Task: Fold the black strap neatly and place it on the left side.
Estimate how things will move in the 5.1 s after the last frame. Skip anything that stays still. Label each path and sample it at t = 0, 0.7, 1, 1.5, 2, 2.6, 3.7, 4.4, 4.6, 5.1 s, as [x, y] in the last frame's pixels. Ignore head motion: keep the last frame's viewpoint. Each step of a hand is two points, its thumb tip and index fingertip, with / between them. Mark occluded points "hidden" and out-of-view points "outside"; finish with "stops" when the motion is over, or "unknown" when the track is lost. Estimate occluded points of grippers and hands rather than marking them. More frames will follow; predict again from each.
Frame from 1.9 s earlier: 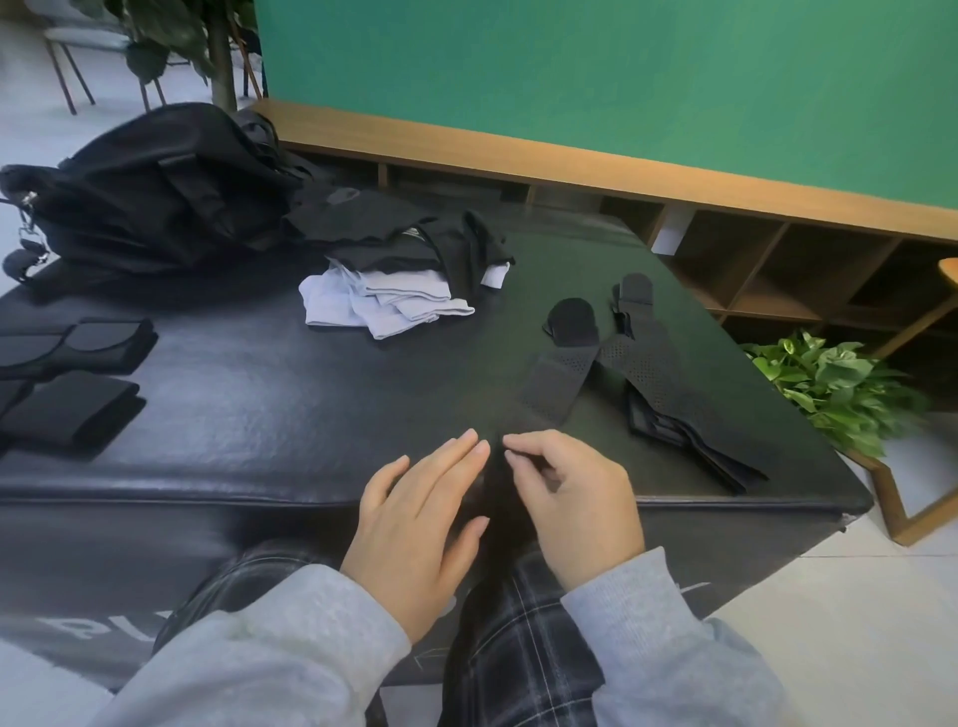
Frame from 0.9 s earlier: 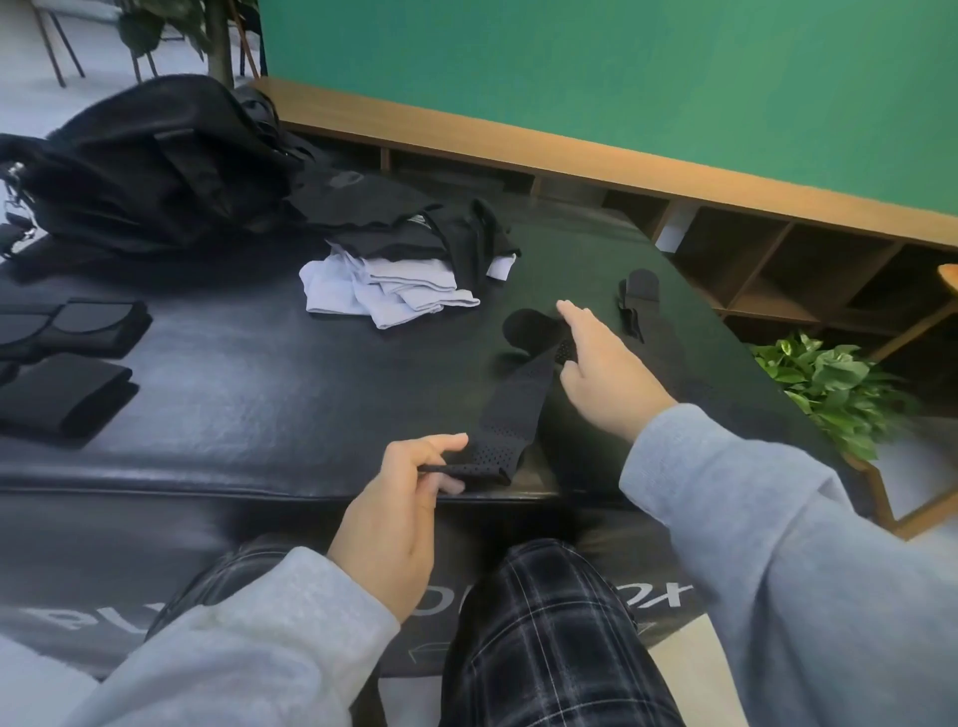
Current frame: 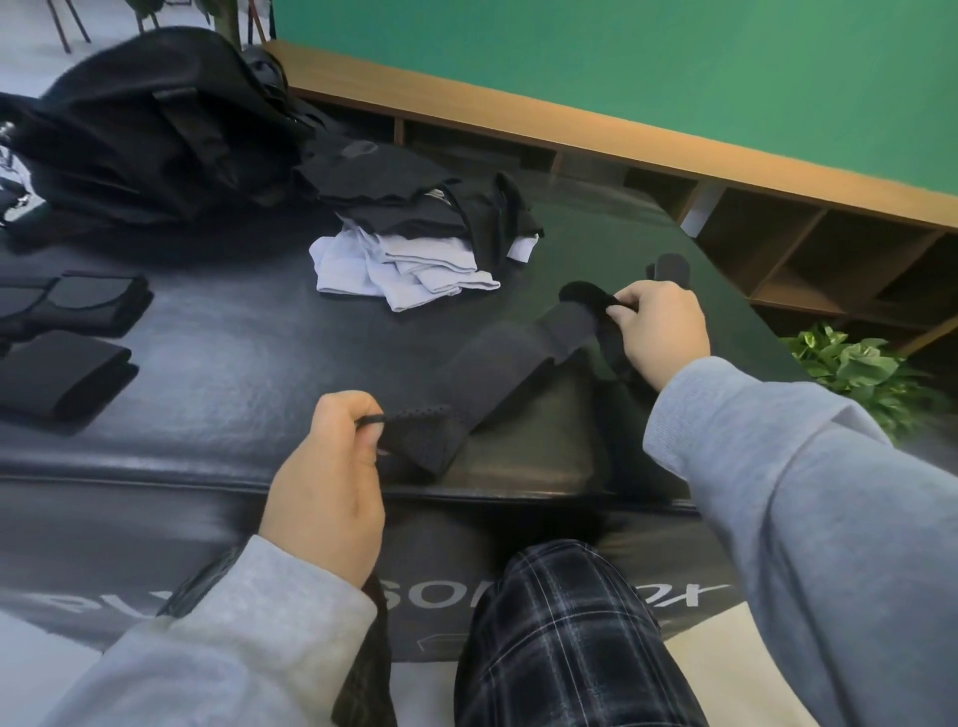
black perforated strap: [479, 378] [451, 397] [471, 402] [470, 411] [469, 407] [471, 405] [478, 411] [468, 423] [468, 422] [470, 416]
black perforated strap: [617, 327] [685, 367] stops
left hand: [364, 422]/[375, 418] [419, 449]/[428, 445] [433, 464]/[437, 463] [451, 478]/[435, 431] [423, 477]/[442, 439] [438, 460]/[447, 438] [423, 462]/[439, 431] [439, 467]/[432, 437] [444, 478]/[437, 427] [441, 474]/[450, 441]
right hand: [620, 304]/[613, 307] [524, 379]/[504, 351] [493, 485]/[472, 444] [470, 472]/[474, 438] [481, 479]/[475, 436] [489, 466]/[468, 434] [499, 466]/[492, 437] [486, 463]/[490, 437] [474, 477]/[488, 429] [478, 417]/[503, 381]

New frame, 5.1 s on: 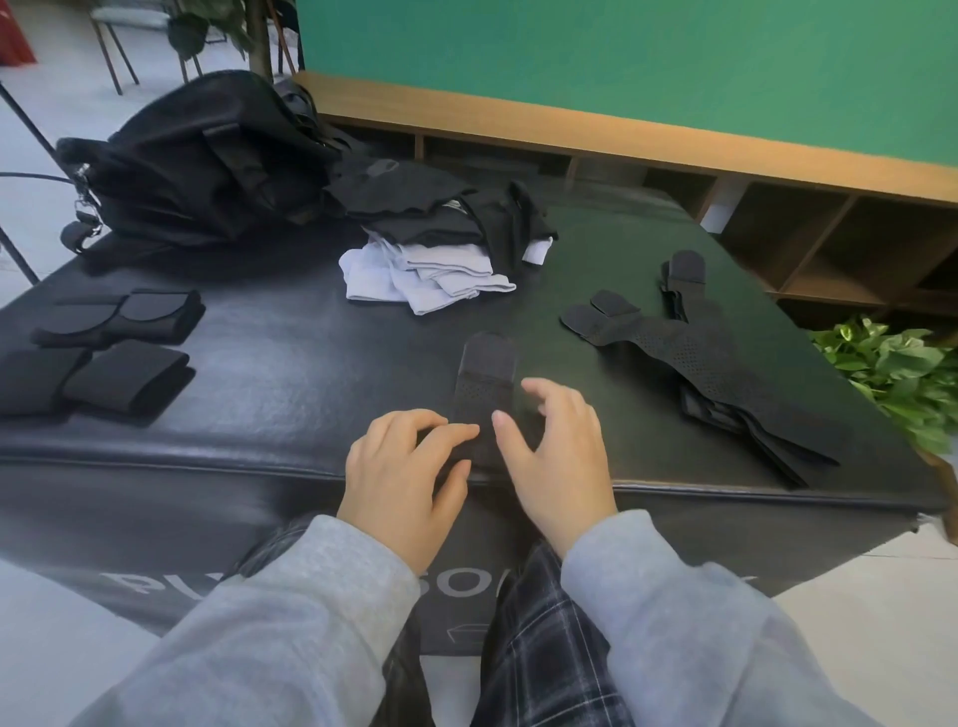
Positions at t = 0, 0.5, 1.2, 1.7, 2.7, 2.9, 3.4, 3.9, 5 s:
black perforated strap: [484, 402] [480, 416] [444, 438] [270, 406] [33, 301] [35, 297] [89, 305] stops
black perforated strap: [699, 358] [699, 358] [699, 358] [699, 358] [699, 358] [699, 358] [699, 358] [699, 358] [581, 368]
left hand: [461, 459]/[469, 430] [462, 463]/[461, 431] [475, 485]/[442, 443] [304, 420]/[278, 392] [97, 306]/[40, 304] [102, 299]/[50, 295] [458, 430]/[460, 428] [513, 501]/[515, 476] [510, 509]/[505, 453]
right hand: [495, 408]/[518, 375] [498, 385]/[490, 378] [484, 450]/[477, 420] [317, 457]/[275, 429] [286, 454]/[291, 421] [275, 458]/[279, 424] [544, 421]/[535, 396] [797, 466]/[832, 433] [513, 465]/[585, 381]

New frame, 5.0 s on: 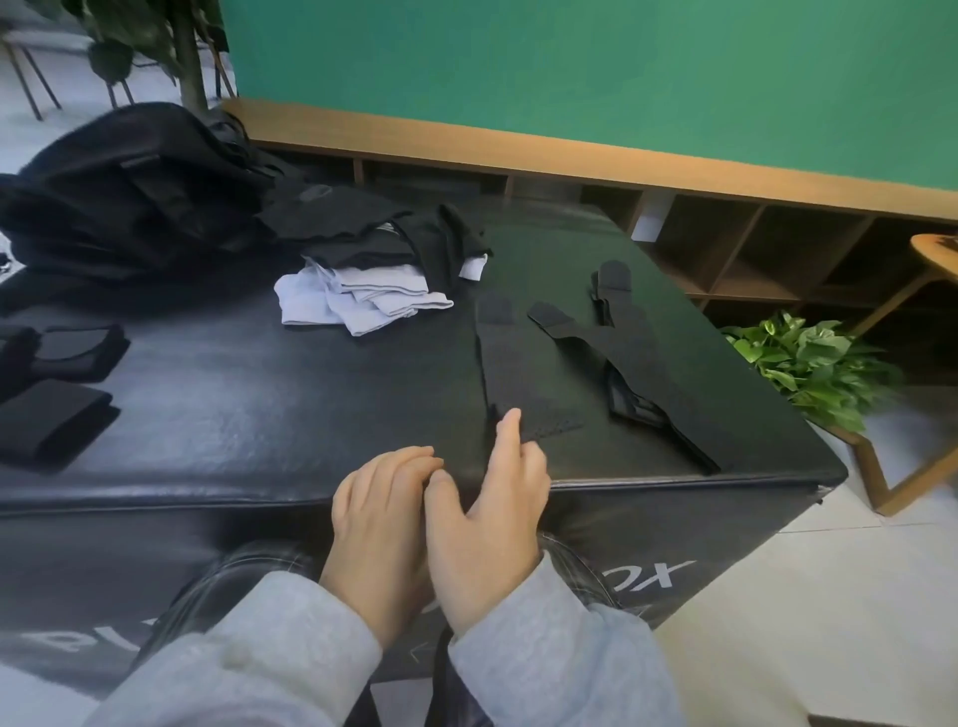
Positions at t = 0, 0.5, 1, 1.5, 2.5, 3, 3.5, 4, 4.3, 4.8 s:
black perforated strap: [512, 378] [508, 396] [454, 421] [436, 416] [445, 413] [438, 413] [437, 413] [449, 413] [449, 414] [436, 419]
left hand: [446, 519]/[440, 465] [445, 502]/[439, 463] [425, 513]/[452, 482] [420, 475]/[399, 447] [421, 480]/[433, 461] [420, 474]/[427, 463] [419, 475]/[426, 470] [434, 496]/[435, 458] [427, 499]/[432, 460] [422, 479]/[431, 457]
right hand: [440, 475]/[510, 390] [527, 441]/[518, 394] [502, 476]/[458, 447] [457, 488]/[474, 469] [473, 468]/[461, 463] [485, 459]/[469, 449] [475, 462]/[477, 449] [453, 485]/[464, 439] [468, 484]/[463, 438] [459, 476]/[447, 451]

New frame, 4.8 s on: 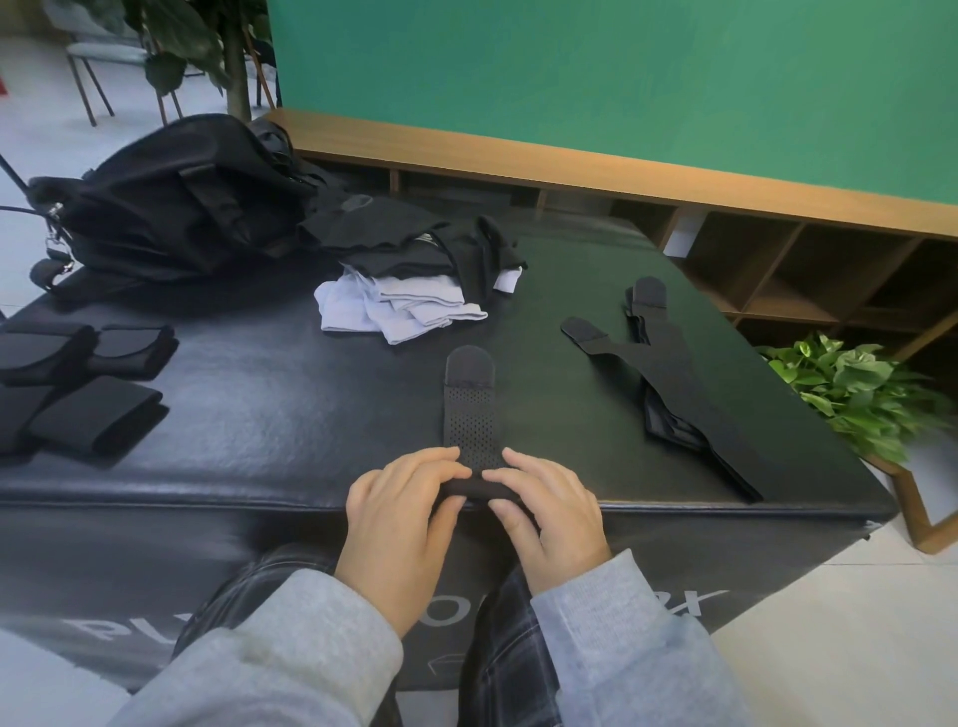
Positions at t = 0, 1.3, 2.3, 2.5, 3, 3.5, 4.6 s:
black perforated strap: [473, 432] [480, 470] [426, 459] [313, 432] [25, 353] [1, 398] [1, 398]
left hand: [458, 492]/[468, 471] [464, 490]/[461, 468] [398, 457]/[417, 435] [329, 440]/[315, 394] [17, 365]/outside outside/[5, 407] [464, 521]/[461, 489]
right hand: [495, 491]/[482, 465] [499, 491]/[497, 483] [440, 482]/[419, 454] [362, 452]/[334, 427] [264, 433]/[225, 408] [311, 472]/[268, 478] [687, 477]/[706, 433]

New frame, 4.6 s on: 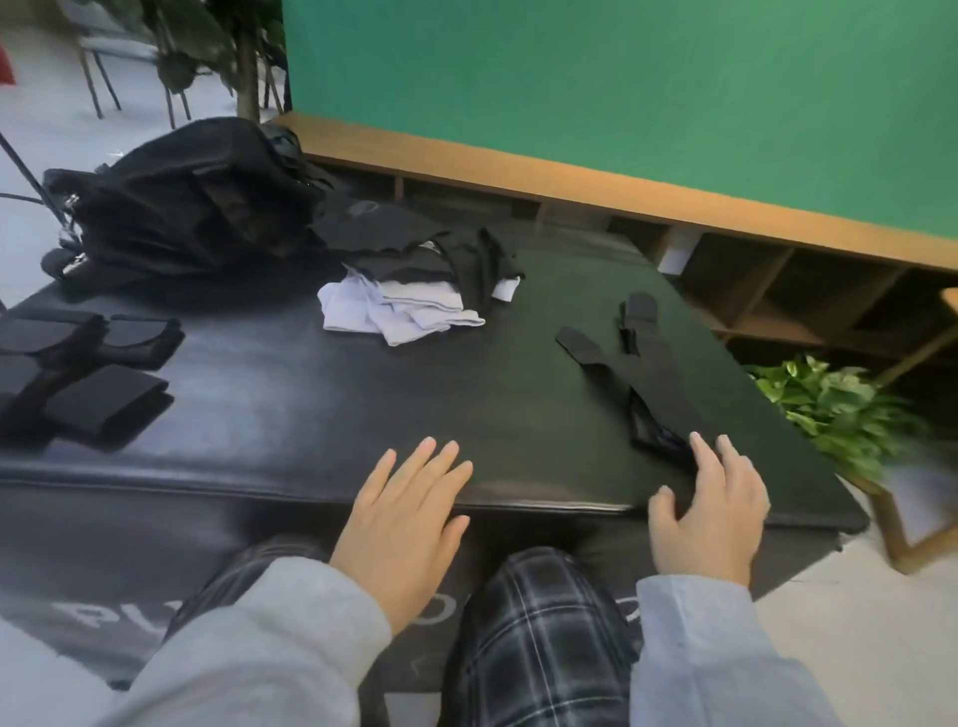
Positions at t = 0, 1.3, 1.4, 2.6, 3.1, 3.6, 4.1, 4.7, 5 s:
black perforated strap: [653, 387] [659, 396] [658, 396] [571, 430] [502, 442] [495, 437] [496, 418] [493, 429] [492, 429]
left hand: [457, 518]/[454, 488] [458, 510]/[466, 475] [456, 510]/[467, 475] [469, 514]/[472, 459] [443, 535]/[491, 498] [449, 526]/[480, 506] [478, 494]/[478, 490] [466, 495]/[482, 481] [457, 542]/[478, 485]
right hand: [671, 485]/[690, 443] [674, 475]/[689, 460] [675, 471]/[684, 454] [565, 467]/[564, 462] [523, 486]/[520, 493] [505, 414]/[506, 411] [497, 395]/[533, 356] [512, 405]/[499, 397] [514, 402]/[499, 398]

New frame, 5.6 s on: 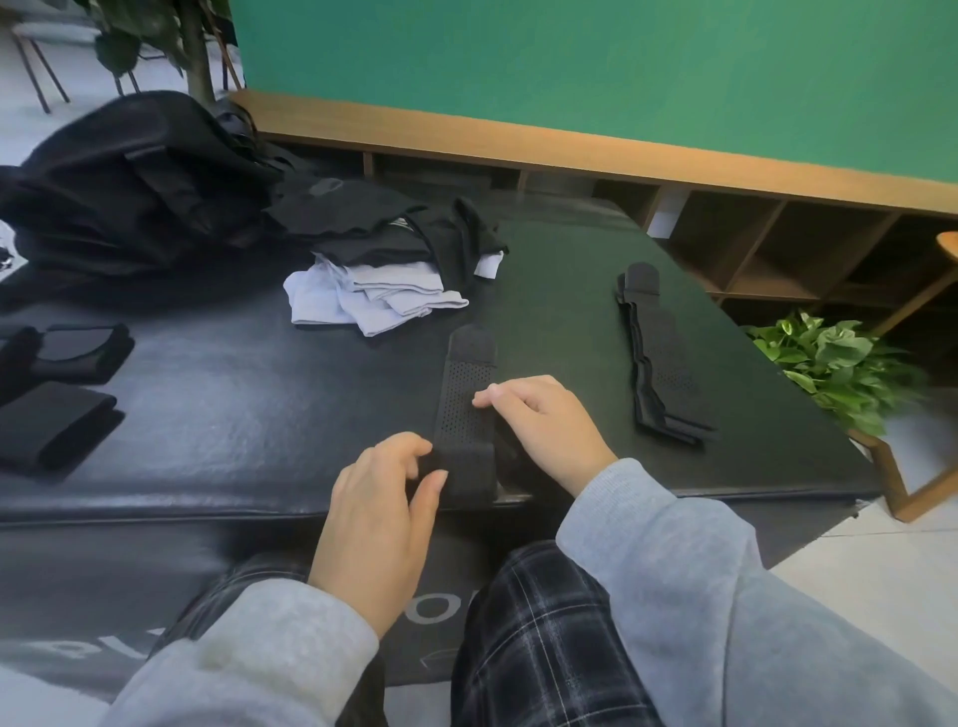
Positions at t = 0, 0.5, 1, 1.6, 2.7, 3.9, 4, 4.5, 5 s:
black perforated strap: [465, 420] [469, 418] [467, 412] [465, 409] [475, 413] [465, 453] [465, 454] [477, 453] [411, 446]
left hand: [442, 469]/[435, 446] [473, 502]/[456, 470] [444, 484]/[449, 458] [441, 468]/[444, 449] [451, 477]/[456, 456] [445, 488]/[431, 454] [452, 488]/[444, 451] [468, 515]/[490, 465] [405, 471]/[408, 452]
right hand: [492, 387]/[469, 403] [483, 395]/[466, 412] [484, 402]/[466, 415] [492, 393]/[466, 416] [501, 389]/[503, 360] [494, 418]/[473, 453] [486, 423]/[473, 457] [521, 405]/[498, 422] [445, 410]/[435, 372]

